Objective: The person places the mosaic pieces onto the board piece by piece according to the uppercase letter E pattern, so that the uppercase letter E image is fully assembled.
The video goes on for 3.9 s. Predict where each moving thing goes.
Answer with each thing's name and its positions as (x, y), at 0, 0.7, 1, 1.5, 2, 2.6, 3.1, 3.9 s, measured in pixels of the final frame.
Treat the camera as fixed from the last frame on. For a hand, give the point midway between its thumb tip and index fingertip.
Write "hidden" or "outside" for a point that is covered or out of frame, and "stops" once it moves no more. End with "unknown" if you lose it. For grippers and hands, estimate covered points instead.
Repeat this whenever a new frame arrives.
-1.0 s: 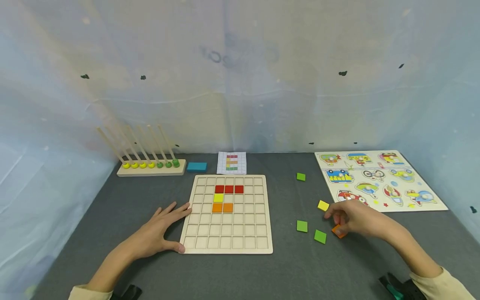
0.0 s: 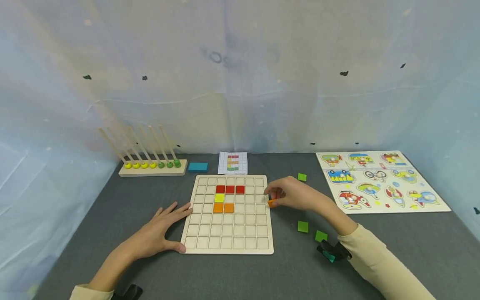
orange square tile: (273, 203) (248, 204) (242, 205) (240, 208) stops
right hand: (265, 203) (240, 199) (235, 200) (233, 206) (235, 205) (282, 199) (318, 206) (312, 203)

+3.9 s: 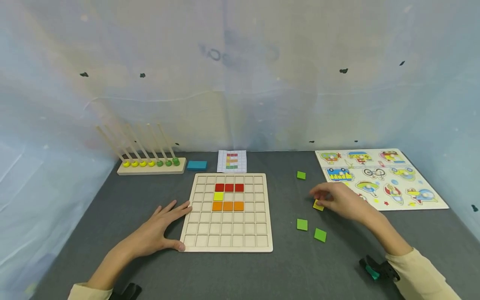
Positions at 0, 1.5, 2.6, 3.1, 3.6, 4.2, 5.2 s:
yellow square tile: (319, 205) (256, 205) (216, 217) stops
green square tile: (301, 175) (301, 175) (301, 175) (301, 175) (301, 175) (301, 176) (302, 185)
right hand: (311, 201) (246, 202) (206, 214) (208, 214) (245, 189) (292, 169) (294, 181)

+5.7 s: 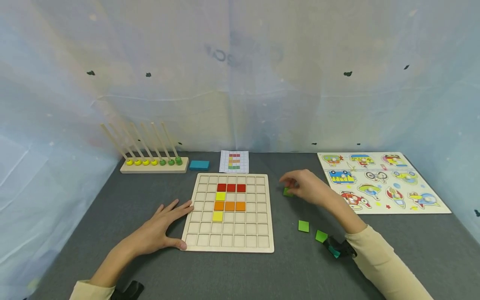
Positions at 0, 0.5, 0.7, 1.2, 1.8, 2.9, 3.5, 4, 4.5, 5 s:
green square tile: (289, 192) (271, 198) (262, 200) (242, 208) (220, 222) (216, 227) stops
right hand: (281, 189) (263, 194) (255, 198) (233, 208) (212, 220) (207, 227) (233, 215) (277, 213) (291, 223) (290, 222)

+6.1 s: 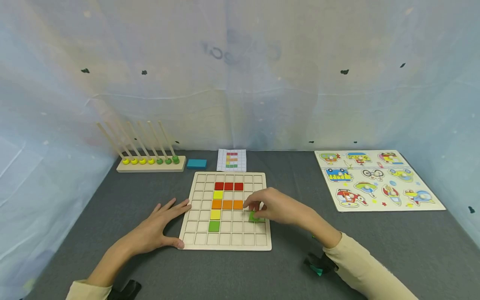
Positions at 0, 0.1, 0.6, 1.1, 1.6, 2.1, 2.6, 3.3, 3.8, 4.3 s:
green square tile: (254, 217) (250, 216) (230, 223) (225, 226) stops
green square tile: (319, 234) (319, 234) (319, 234) (319, 234) (319, 234) (319, 234) (317, 234) (308, 229) (277, 217) (244, 222)
right hand: (245, 214) (241, 215) (221, 221) (216, 224) (229, 221) (281, 219) (308, 232) (296, 226) (268, 217) (236, 220)

